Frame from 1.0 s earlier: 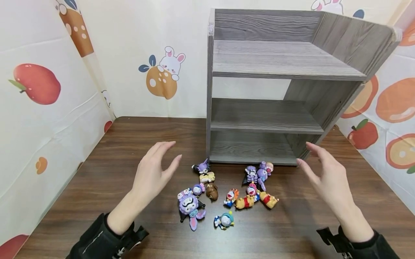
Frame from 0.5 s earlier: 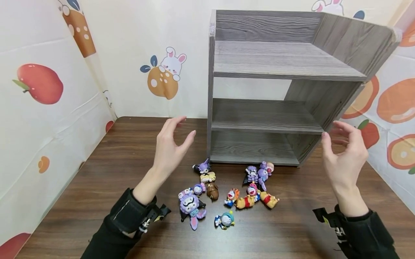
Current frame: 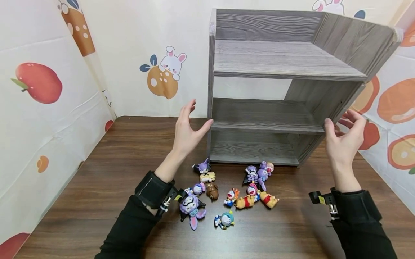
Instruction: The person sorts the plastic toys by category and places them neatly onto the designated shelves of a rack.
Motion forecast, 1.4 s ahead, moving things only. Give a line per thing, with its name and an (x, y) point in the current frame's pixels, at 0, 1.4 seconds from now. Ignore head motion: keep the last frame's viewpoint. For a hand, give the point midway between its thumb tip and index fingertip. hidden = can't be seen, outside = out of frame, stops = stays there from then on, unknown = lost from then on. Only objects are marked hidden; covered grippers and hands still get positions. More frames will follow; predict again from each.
left hand: (203, 109) (211, 107)
right hand: (341, 114) (330, 110)

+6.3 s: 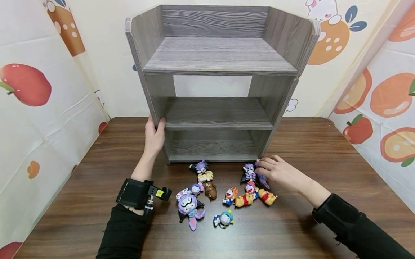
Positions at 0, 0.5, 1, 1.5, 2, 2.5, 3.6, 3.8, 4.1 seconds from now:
purple bunny figurine with cake: (262, 175) (262, 176) (262, 173) (264, 171) (264, 172) (263, 173) (270, 152) (275, 137) (285, 100)
right hand: (261, 175) (261, 173) (262, 176) (264, 172) (263, 170) (261, 172) (269, 149) (276, 135) (286, 98)

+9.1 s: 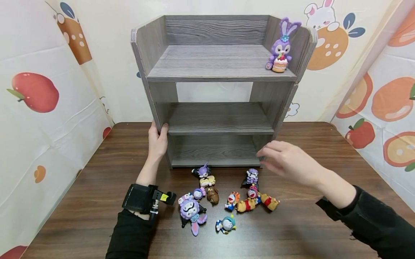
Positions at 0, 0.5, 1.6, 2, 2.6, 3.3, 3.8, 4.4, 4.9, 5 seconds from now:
right hand: (261, 161) (254, 177) (251, 184) (251, 184) (255, 178) (257, 178) (261, 181) (259, 179) (255, 177) (255, 176)

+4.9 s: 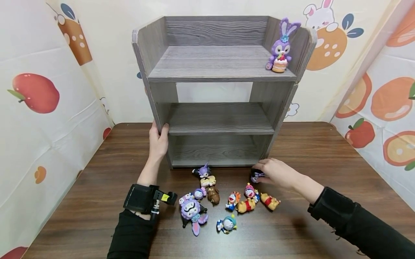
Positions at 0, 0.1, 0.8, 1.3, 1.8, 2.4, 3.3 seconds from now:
black Kuromi figurine with striped purple bow: (257, 176) (257, 176) (257, 174) (258, 169) (266, 158) (272, 114) (255, 47)
right hand: (255, 176) (255, 176) (256, 175) (258, 170) (266, 158) (268, 115) (254, 45)

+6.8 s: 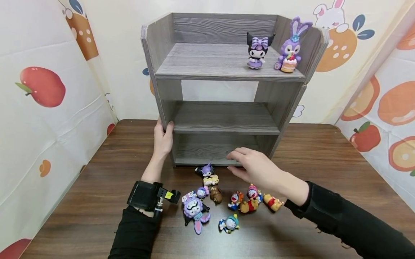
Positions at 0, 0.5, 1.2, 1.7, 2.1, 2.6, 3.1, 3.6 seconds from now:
small purple and black figurine: (205, 170) (205, 170) (205, 170) (205, 170) (218, 171) (221, 175) (225, 177) (225, 176)
right hand: (228, 166) (218, 163) (207, 168) (208, 170) (222, 171) (226, 178) (225, 182) (225, 181)

